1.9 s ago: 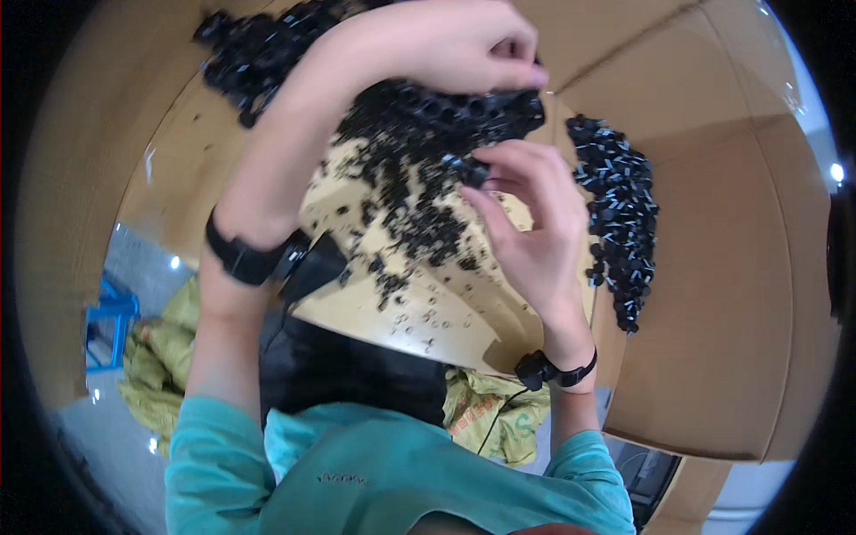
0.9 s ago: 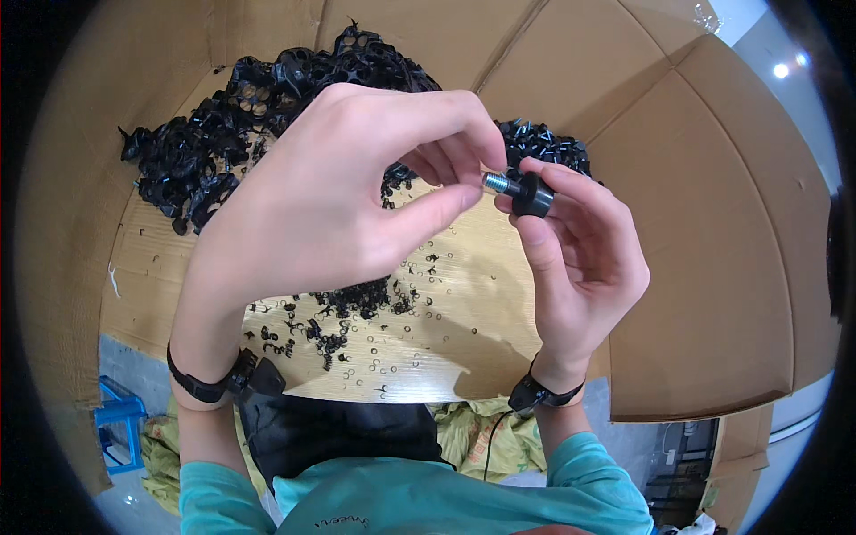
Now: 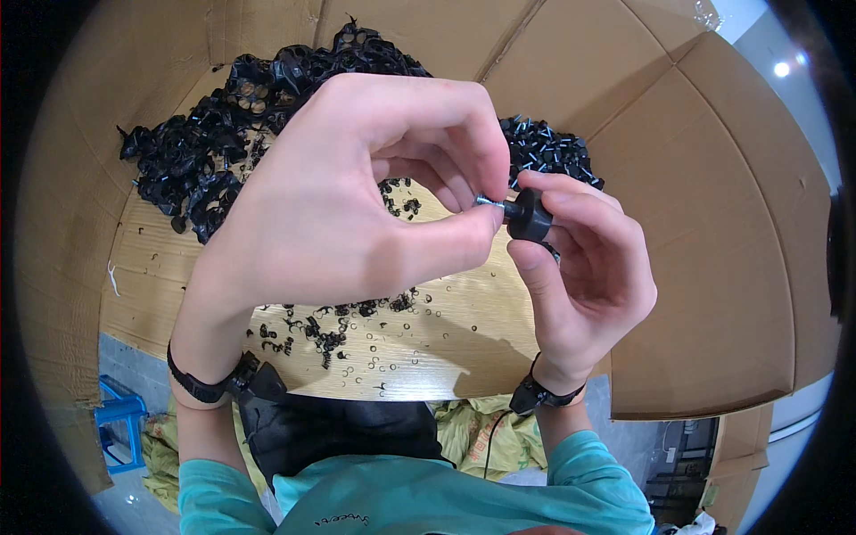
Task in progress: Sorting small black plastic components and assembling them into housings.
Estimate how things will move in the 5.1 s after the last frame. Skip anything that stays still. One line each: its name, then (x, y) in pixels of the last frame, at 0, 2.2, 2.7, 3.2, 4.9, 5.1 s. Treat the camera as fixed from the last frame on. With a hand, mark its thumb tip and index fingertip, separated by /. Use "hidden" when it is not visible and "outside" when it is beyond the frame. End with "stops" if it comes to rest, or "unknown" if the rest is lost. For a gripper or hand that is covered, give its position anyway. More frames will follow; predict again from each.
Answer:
black rubber foot with threaded bolt: (522, 214) (515, 229) (522, 206) (550, 189) (504, 199) (560, 181)
thin black rubber strand: hidden (501, 203) (502, 194) (495, 137) (521, 150) (529, 203)
left hand: (478, 227)/(490, 191) (489, 211)/(505, 185) (477, 204)/(502, 179) (453, 114)/(444, 93) (483, 124)/(486, 117) (494, 209)/(496, 212)
right hand: (503, 245)/(549, 187) (512, 255)/(539, 199) (508, 226)/(541, 183) (548, 218)/(580, 171) (505, 216)/(519, 174) (559, 198)/(579, 159)

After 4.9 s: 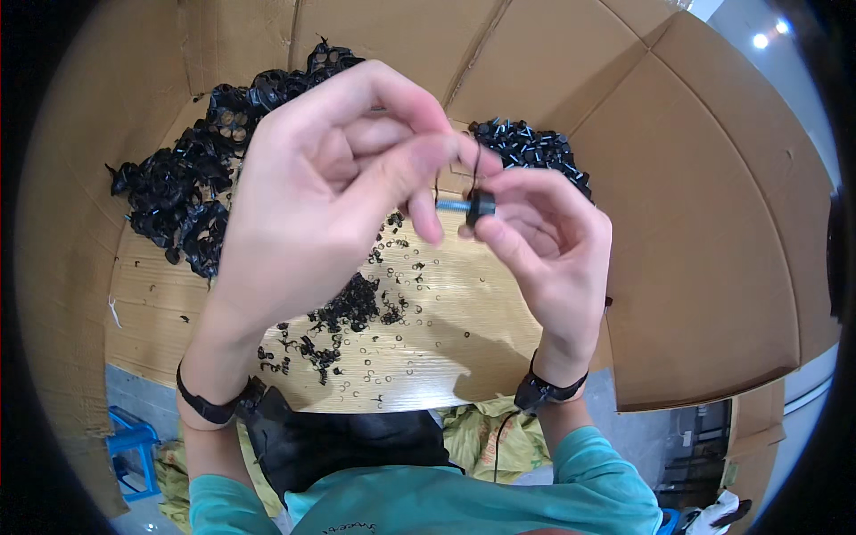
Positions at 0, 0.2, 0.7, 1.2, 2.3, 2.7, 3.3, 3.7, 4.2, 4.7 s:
black rubber foot with threaded bolt: (473, 207) (527, 184) (519, 202) (517, 209) (496, 231) (496, 233) (496, 236) (486, 227) (506, 221) (519, 214)
thin black rubber strand: (475, 160) (493, 210) (367, 151) hidden hidden hidden hidden hidden hidden hidden
left hand: (435, 139)/(437, 132) (458, 220)/(460, 223) (366, 150)/(383, 138) (364, 188)/(384, 179) (433, 224)/(447, 196) (439, 243)/(460, 207) (424, 193)/(431, 181) (442, 228)/(441, 215) (400, 142)/(383, 147) (410, 184)/(410, 170)
right hand: (476, 224)/(487, 181) (527, 201)/(545, 159) (514, 232)/(537, 183) (510, 237)/(539, 211) (486, 256)/(513, 249) unknown

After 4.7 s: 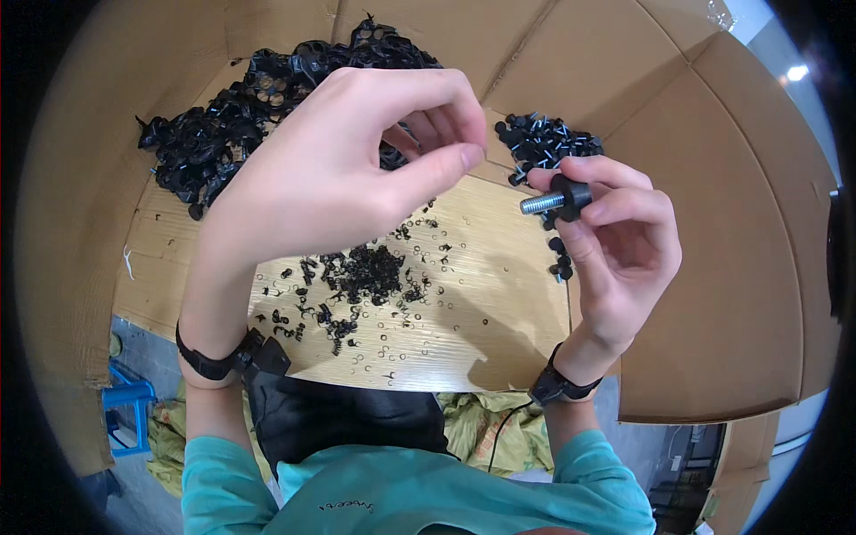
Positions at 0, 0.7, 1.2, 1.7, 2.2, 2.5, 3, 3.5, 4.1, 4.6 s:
black rubber foot with threaded bolt: (562, 199) (533, 201) hidden hidden hidden hidden hidden hidden hidden hidden
small piece of molded black rubber sheet: (221, 211) (221, 211) (221, 211) (257, 219) (321, 243) (379, 239) (367, 198) (374, 181) (372, 192) (337, 191)
left hand: (457, 157)/(459, 144) (368, 86)/(347, 88) (289, 86)/(277, 81) (247, 226)/(243, 193) (281, 177)/(273, 168) (328, 163)/(331, 161) (313, 130)/(324, 141) (335, 155)/(342, 164) (333, 157)/(333, 158) (310, 135)/(307, 132)
right hand: (564, 220)/(581, 198) (551, 188)/(551, 174) (584, 158)/(605, 127) (418, 244)/(428, 204) (304, 220)/(324, 179) (345, 162)/(356, 152) (416, 136)/(409, 146) (349, 187)/(361, 173) (348, 192)/(358, 185) (398, 189)/(399, 182)

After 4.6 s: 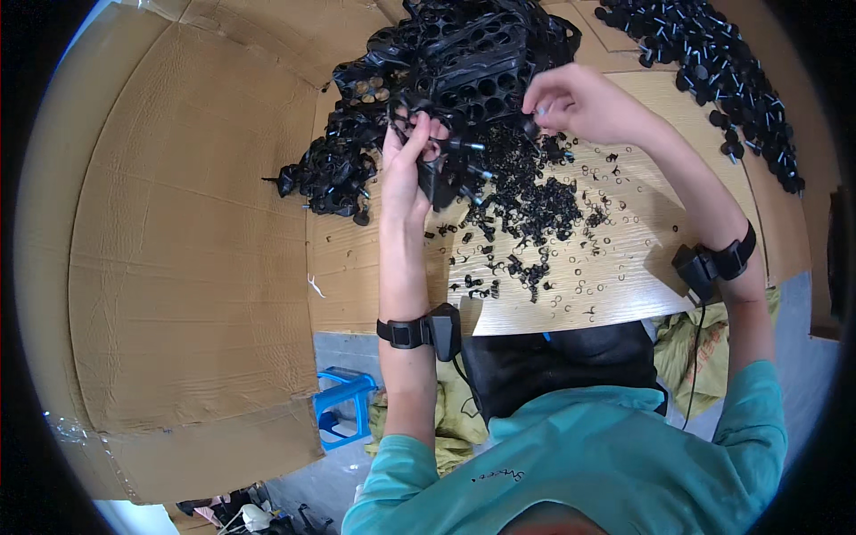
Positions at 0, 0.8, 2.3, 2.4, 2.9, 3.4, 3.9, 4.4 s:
small piece of molded black rubber sheet: (441, 158) (468, 155) (460, 160) (466, 160) (469, 165) (459, 162) (468, 116) hidden
left hand: (420, 112)/(418, 110) (477, 132)/(478, 138) (457, 142)/(432, 128) (472, 139)/(450, 122) (451, 131)/(456, 129) (429, 120)/(447, 122) (409, 110)/(453, 116) (527, 162)/(521, 132)
right hand: (531, 119)/(529, 111) (496, 126)/(492, 130) (491, 146)/(494, 120) (487, 144)/(495, 131) (494, 111)/(501, 121) (539, 137)/(528, 109) (512, 78)/(513, 65) (563, 148)/(543, 104)

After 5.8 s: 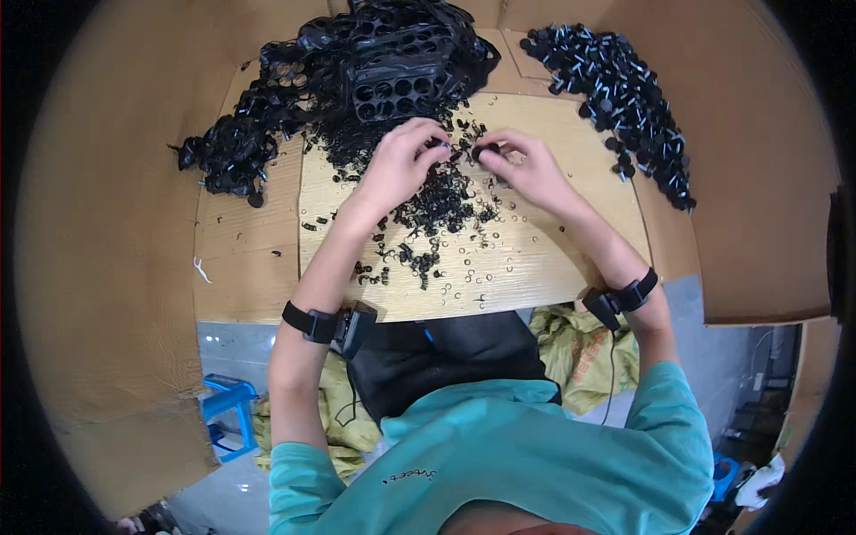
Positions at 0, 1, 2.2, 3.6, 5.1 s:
handful of rubber feet with bolts: (468, 151) (576, 177) (589, 200) stops
pile of small black rubber trimmings: (425, 201) (425, 201) (395, 151) (380, 129) (380, 129)
heap of perforated black rubber sheets: (391, 64) (391, 64) (391, 64) (391, 64) (377, 43)
left hand: (447, 152)/(445, 139) (574, 193)/(570, 173) (424, 187)/(439, 166) (374, 224)/(369, 169) (326, 112)/(331, 79)
right hand: (481, 159)/(480, 144) (575, 183)/(581, 169) (437, 153)/(452, 115) (467, 268)/(472, 184) (388, 111)/(362, 64)

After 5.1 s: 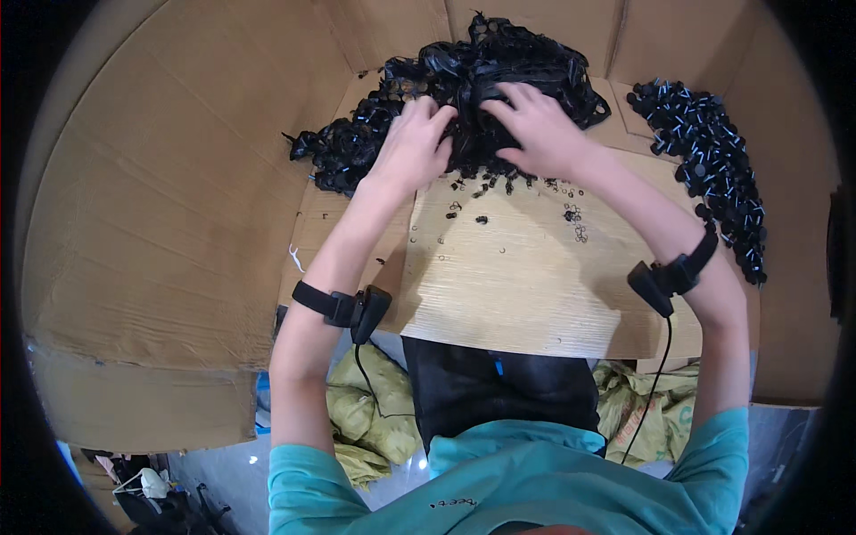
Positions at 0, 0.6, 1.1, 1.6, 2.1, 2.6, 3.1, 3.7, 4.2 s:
heap of perforated black rubber sheets: (502, 83) (503, 76) (521, 75) stops
black rubber foot with threaded bolt: hidden hidden (403, 134) (403, 134) (402, 127) (408, 132) (407, 124) (594, 243) (603, 255)
black rubber foot with threaded bolt: hidden hidden hidden (416, 67) (416, 67) (404, 66) (479, 62) (609, 260) (626, 273)
left hand: (447, 140)/(456, 109) (340, 149)/(340, 141) (320, 158)/(320, 152) (367, 146)/(363, 125) (399, 144)/(409, 129) (404, 156)/(417, 130) (412, 130)/(406, 120) (585, 253)/(594, 239) (598, 260)/(611, 245)
right hand: (505, 151)/(488, 101) (421, 119)/(414, 95) (448, 72)/(438, 59) (529, 43)/(536, 30) (521, 12)/(521, 1) (414, 79)/(410, 73) (489, 73)/(487, 67) (628, 261)/(612, 243) (636, 273)/(649, 248)

